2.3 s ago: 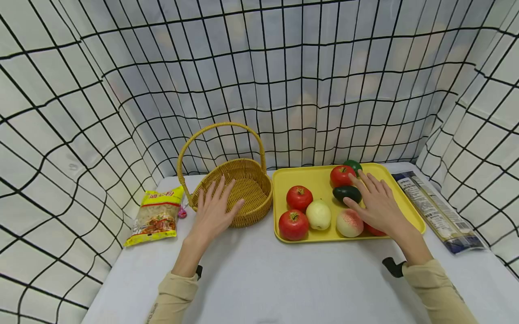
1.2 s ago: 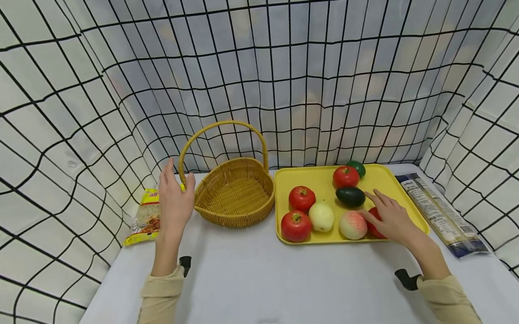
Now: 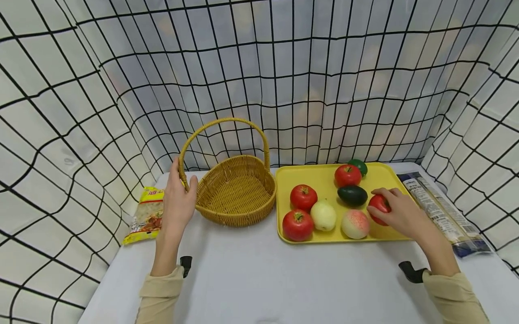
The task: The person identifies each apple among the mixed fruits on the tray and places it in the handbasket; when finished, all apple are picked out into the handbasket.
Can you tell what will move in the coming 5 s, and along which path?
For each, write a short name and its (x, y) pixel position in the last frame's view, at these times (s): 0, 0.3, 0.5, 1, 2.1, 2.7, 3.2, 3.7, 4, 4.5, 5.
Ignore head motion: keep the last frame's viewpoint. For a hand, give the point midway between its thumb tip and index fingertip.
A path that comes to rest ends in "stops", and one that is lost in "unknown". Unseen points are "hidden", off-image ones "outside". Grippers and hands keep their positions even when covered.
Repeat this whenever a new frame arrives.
red apple: (380, 209) (369, 183) (362, 177) (310, 179) (216, 192) (216, 192) (217, 190) (222, 190) stops
right hand: (356, 200) (348, 176) (342, 169) (292, 175) (199, 193) (203, 192) (203, 189) (221, 179) (248, 179) (292, 177) (312, 172)

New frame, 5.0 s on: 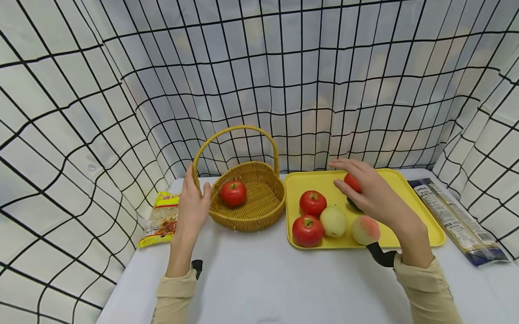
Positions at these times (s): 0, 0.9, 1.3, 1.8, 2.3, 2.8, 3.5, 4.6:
red apple: (307, 231) (307, 231) (307, 231) (306, 232) (305, 233) (305, 231) (307, 227) (338, 185)
right hand: (321, 176) (303, 192) (290, 204) (281, 222) (281, 229) (281, 234) (284, 228) (316, 182)

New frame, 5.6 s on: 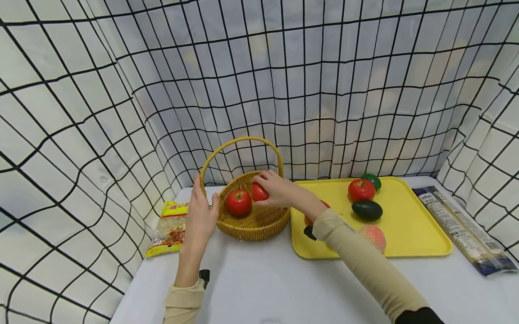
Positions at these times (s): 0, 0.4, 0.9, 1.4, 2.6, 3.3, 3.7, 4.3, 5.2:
right hand: (244, 193) (239, 187) (241, 189) (243, 190) (251, 184) (279, 189) (289, 186) (291, 186) (293, 204)

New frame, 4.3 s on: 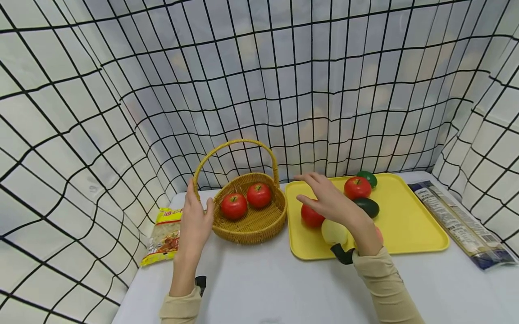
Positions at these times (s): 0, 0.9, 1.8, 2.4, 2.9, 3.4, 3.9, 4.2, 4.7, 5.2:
red apple: (313, 215) (310, 214) (312, 213) (310, 210) (315, 194) (315, 185) (311, 185) (298, 184) (249, 177) (235, 180)
right hand: (285, 188) (289, 205) (293, 212) (291, 210) (296, 193) (296, 184) (293, 184) (279, 183) (232, 178) (219, 179)

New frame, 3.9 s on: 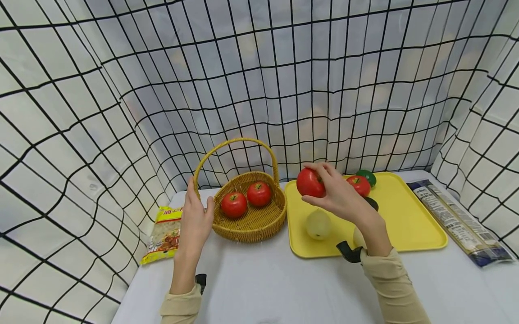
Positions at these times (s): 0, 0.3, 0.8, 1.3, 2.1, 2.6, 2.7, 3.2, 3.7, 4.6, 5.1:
red apple: (311, 184) (298, 182) (249, 176) (235, 179) (235, 194) stops
right hand: (293, 182) (280, 182) (232, 177) (219, 177) (219, 188) (221, 189) (221, 188) (233, 181) (287, 174) (369, 177) (357, 176)

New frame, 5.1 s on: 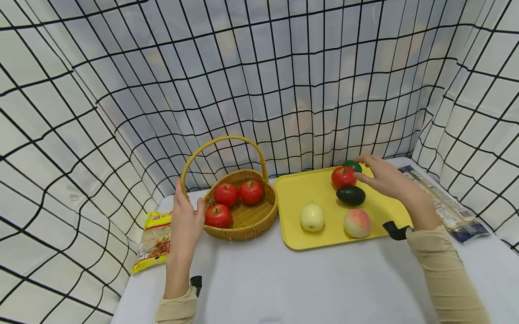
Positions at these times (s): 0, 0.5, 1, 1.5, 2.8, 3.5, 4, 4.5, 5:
red apple: (343, 178) (343, 178) (340, 179) (340, 178) (343, 175) (322, 190) (254, 188) (235, 173) (244, 187)
right hand: (342, 167) (332, 170) (327, 177) (325, 177) (330, 176) (310, 193) (243, 188) (222, 173) (230, 185)

